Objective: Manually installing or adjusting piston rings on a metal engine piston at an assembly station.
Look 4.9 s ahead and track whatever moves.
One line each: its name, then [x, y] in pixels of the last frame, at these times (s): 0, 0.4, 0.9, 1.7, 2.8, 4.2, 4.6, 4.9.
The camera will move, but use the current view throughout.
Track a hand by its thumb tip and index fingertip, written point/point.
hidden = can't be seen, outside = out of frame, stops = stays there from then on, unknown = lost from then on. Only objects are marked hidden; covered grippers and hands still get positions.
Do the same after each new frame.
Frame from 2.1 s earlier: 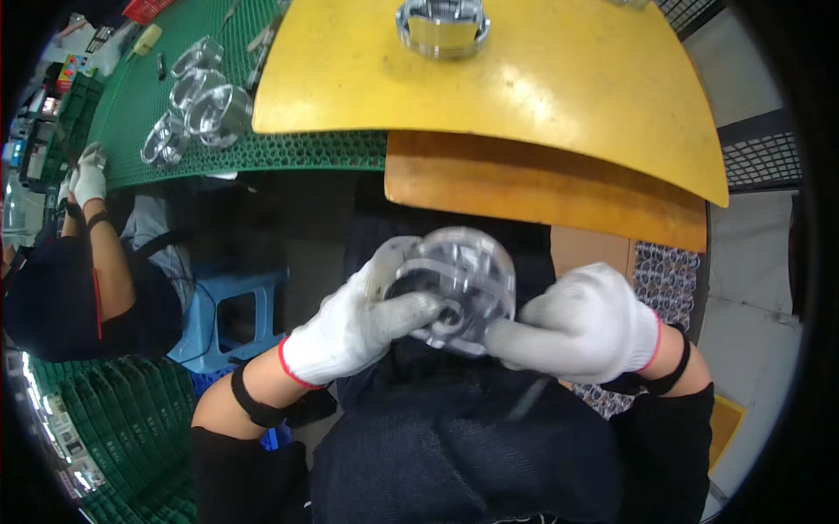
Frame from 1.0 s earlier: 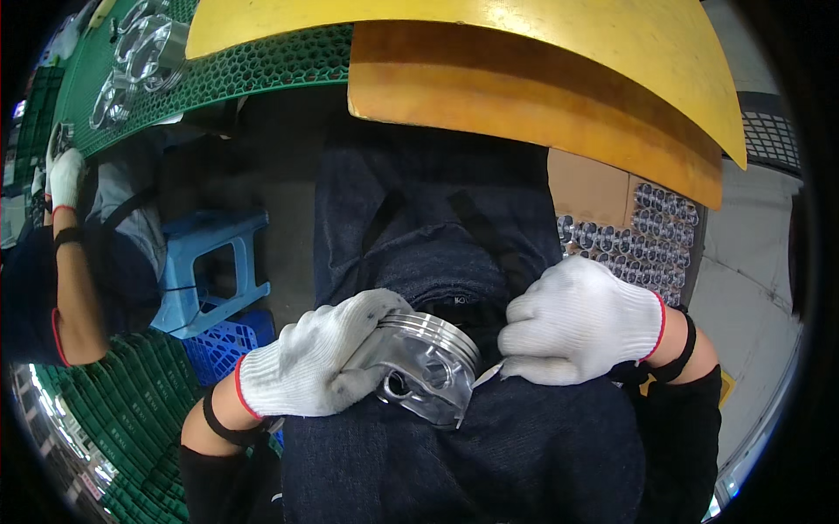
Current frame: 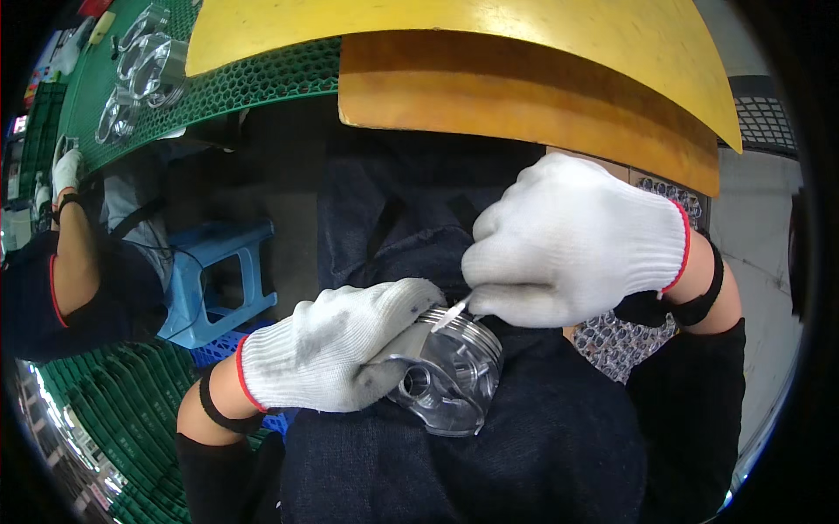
silver metal piston: [448, 371] [431, 366] [385, 319] [253, 249] [135, 251] [131, 295] [230, 323] [214, 287]
small metal scraper tool: [452, 314] [496, 362] [530, 294] hidden hidden [317, 179] [511, 240] [646, 297]
black marker pen: [199, 8] [199, 8] [199, 8] [199, 8] outside [251, 262] [342, 267] [483, 218]
left hand: [385, 361]/[428, 297] [389, 376]/[406, 305] [361, 314]/[353, 247] [200, 247]/[205, 181] [128, 272]/[124, 234] [126, 254]/[131, 256] [165, 283]/[202, 238] [183, 305]/[163, 239]
right hand: [491, 304]/[520, 276] [516, 358]/[540, 332] [522, 290]/[516, 280] [516, 230]/[500, 218] [170, 13]/outside [312, 252]/[303, 214] [421, 271]/[379, 246] [549, 275]/[549, 239]

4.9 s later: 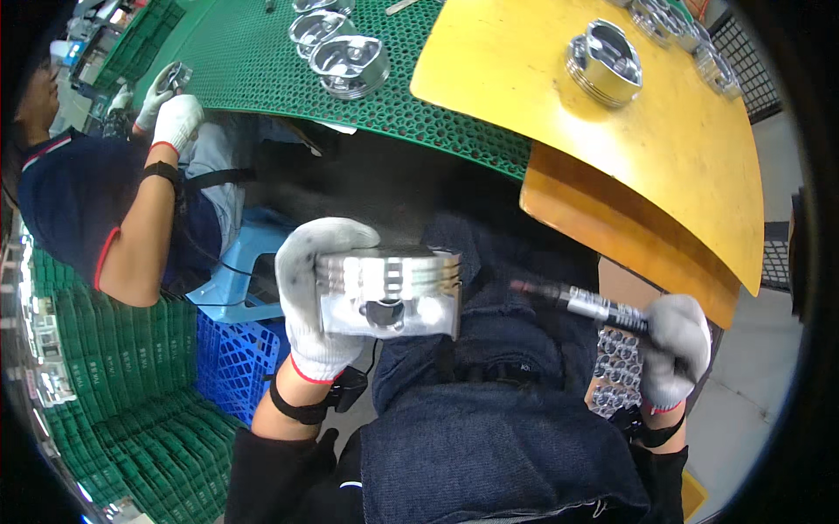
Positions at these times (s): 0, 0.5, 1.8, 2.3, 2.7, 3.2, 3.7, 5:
silver metal piston: [388, 292] [413, 278] hidden hidden hidden hidden hidden hidden
silver metal piston: [604, 63] [604, 63] [604, 63] [604, 63] [604, 63] [604, 63] [604, 63] [504, 399]
small metal scraper tool: [682, 368] [701, 365] [735, 216] [745, 223] [708, 272] [696, 286] hidden [554, 360]
black marker pen: [596, 308] [594, 319] [702, 165] [707, 168] [606, 246] [591, 259] [540, 263] hidden
black marker cap: hidden hidden hidden [507, 12] [487, 204] [478, 238] [506, 258] hidden
left hand: [353, 297]/[333, 223] [372, 276]/[335, 213] unknown
right hand: [632, 351]/[640, 329] [642, 349]/[645, 327] [726, 203]/[714, 182] [729, 207]/[718, 188] [671, 267]/[651, 235] [650, 279]/[637, 249] [597, 275]/[575, 227] [571, 358]/[587, 342]

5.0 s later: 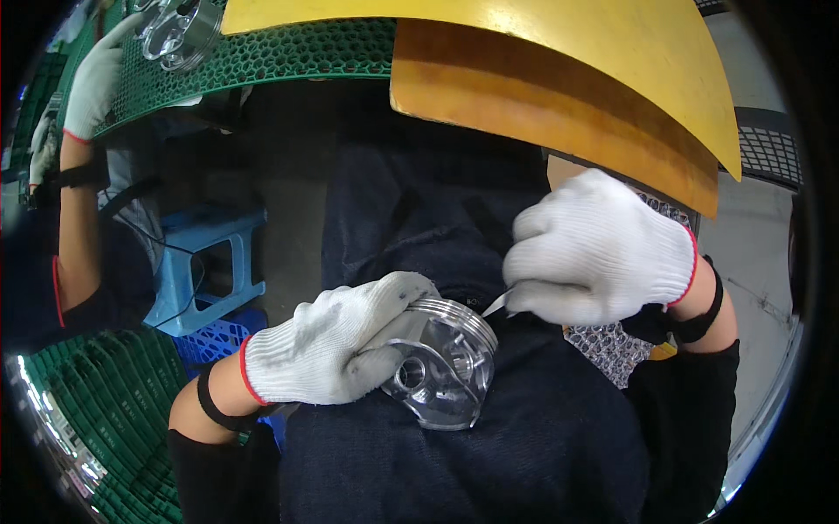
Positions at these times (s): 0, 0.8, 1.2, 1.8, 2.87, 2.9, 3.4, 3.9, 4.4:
silver metal piston: [443, 363] [422, 365] [421, 285] [438, 366] [191, 199] [168, 185] [117, 86] [107, 68] [107, 68]
small metal scraper tool: [496, 305] [483, 369] [454, 295] [454, 319] hidden hidden [765, 395] hidden hidden
left hand: [384, 353]/[423, 293] [368, 363]/[394, 287] [421, 289]/[388, 207] [390, 365]/[411, 298] [186, 199]/[171, 173] [158, 183]/[148, 162] [113, 86]/[102, 92] [177, 54]/[138, 25] [208, 21]/[234, 4]
right hand: [518, 301]/[537, 274] [498, 370]/[507, 348] [473, 326]/[429, 216] [486, 315]/[513, 291] [591, 285]/[586, 277] [632, 287]/[629, 282] unknown

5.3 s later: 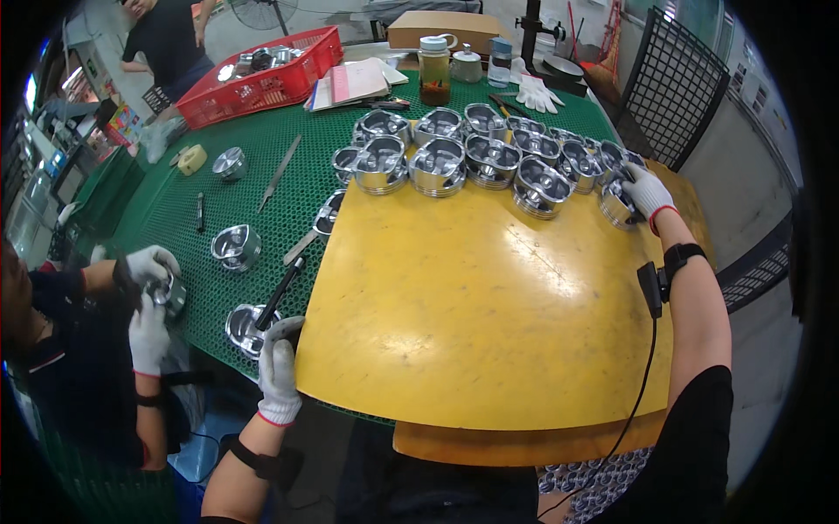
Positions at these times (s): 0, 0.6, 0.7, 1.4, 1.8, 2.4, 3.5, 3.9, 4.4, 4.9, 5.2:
silver metal piston: [620, 204] [631, 276] [614, 302] [501, 388] [453, 439] outside [409, 523] outside outside outside [250, 391]
silver metal piston: hidden [608, 221] [584, 243] [432, 355] stops
small metal scraper tool: hidden hidden hidden hidden [484, 487] outside outside outside outside outside outside
left hand: [279, 344]/[293, 323] [295, 330]/[308, 311] [296, 329]/[310, 311] [296, 475]/[303, 454] [371, 495]/[374, 435] outside outside/[399, 492] outside outside outside/[390, 496] [244, 386]/[243, 367]
right hand: [621, 183]/[620, 163] [643, 246]/[637, 225] [625, 268]/[618, 247] [520, 349]/[506, 317] [488, 477]/[474, 468] outside outside/[415, 491] outside outside outside unknown

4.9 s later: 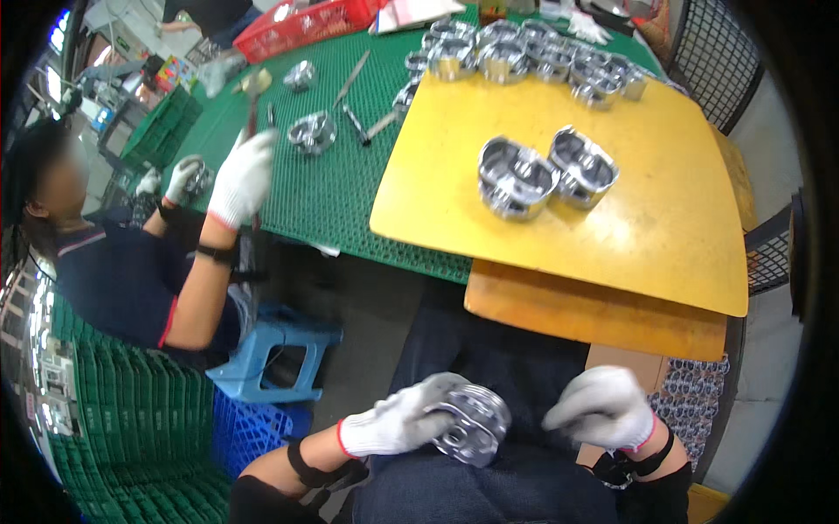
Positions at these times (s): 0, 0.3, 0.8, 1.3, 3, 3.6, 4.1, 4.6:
silver metal piston: [469, 423] [327, 254] [285, 170] [279, 179] hidden hidden hidden hidden
silver metal piston: [515, 178] [515, 178] [515, 178] [515, 178] [515, 178] [515, 178] [508, 179] [500, 369]
small metal scraper tool: [615, 443] [708, 404] [721, 291] [678, 237] [689, 241] [674, 246] [673, 244] [617, 336]
left hand: [439, 416]/[457, 377] [322, 246]/[323, 230] [301, 181]/[285, 174] [322, 203]/[318, 192] [318, 201]/[314, 189] [321, 207]/[316, 179] [487, 159]/[473, 154] [466, 356]/[478, 323]

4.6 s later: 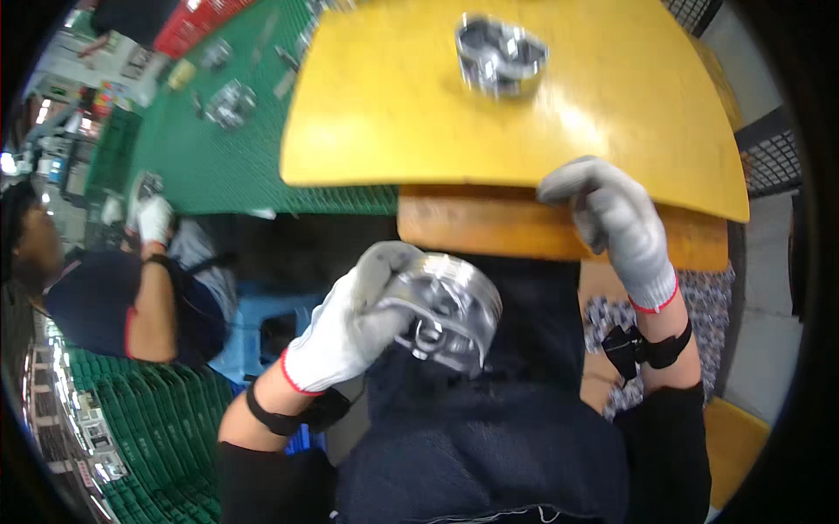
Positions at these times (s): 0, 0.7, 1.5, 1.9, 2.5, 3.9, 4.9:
silver metal piston: [443, 312] [453, 421] [437, 361] [449, 414] [448, 419] [221, 152] [221, 152]
silver metal piston: [499, 56] hidden hidden hidden hidden [483, 111] [423, 410]
small metal scraper tool: [588, 254] [474, 394] [493, 343] [495, 375] [500, 428] [534, 147] [480, 415]
left hand: [408, 300]/[417, 259] [419, 400]/[449, 369] [421, 388]/[424, 315] [405, 403]/[438, 365] [408, 419]/[441, 376] [347, 288]/[350, 218] [395, 410]/[425, 371]
right hand: [592, 224]/[562, 211] [493, 391]/[519, 372] [475, 392]/[454, 321] [513, 370]/[528, 357] [515, 424]/[544, 405] [525, 160]/[523, 133] [490, 414]/[517, 396]

